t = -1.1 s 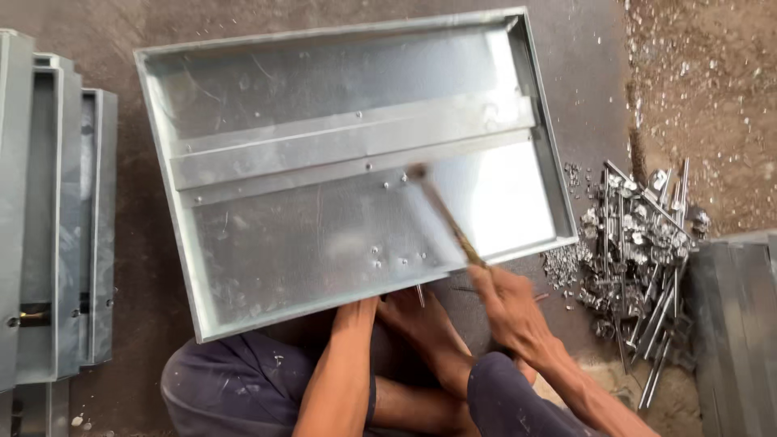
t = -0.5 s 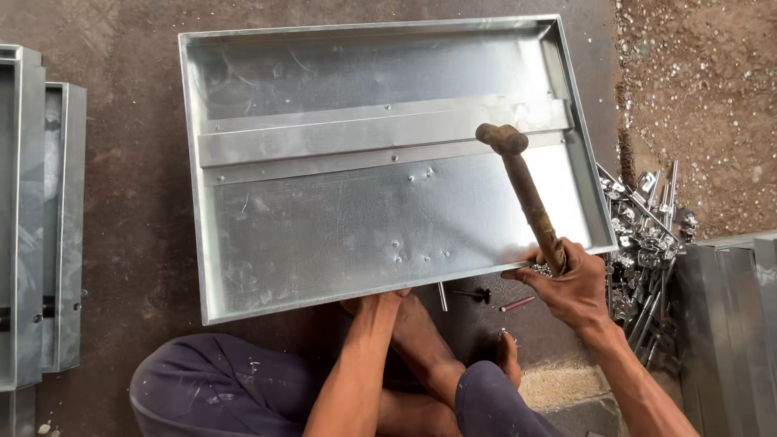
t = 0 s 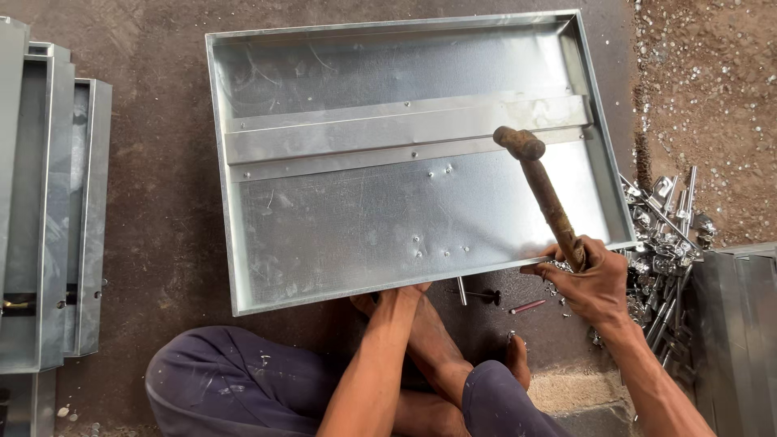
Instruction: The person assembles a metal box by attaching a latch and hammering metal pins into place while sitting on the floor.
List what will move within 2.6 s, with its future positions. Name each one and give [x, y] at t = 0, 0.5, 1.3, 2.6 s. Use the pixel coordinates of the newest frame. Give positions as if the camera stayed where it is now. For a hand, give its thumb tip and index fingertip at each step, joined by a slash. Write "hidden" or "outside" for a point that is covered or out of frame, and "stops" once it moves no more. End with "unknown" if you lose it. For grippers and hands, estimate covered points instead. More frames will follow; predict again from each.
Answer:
shallow galvanized metal box tray: [413, 155] [401, 150] [422, 144] [422, 141]
wooden-handled hammer: [548, 199] [538, 196] [492, 197] hidden
left hand: [424, 227]/[426, 230] [429, 229]/[430, 233] [407, 272]/[462, 208] [412, 275]/[461, 205]
right hand: [537, 262]/[553, 257] [527, 260]/[542, 251] [515, 271]/[510, 284] [531, 280]/[527, 293]

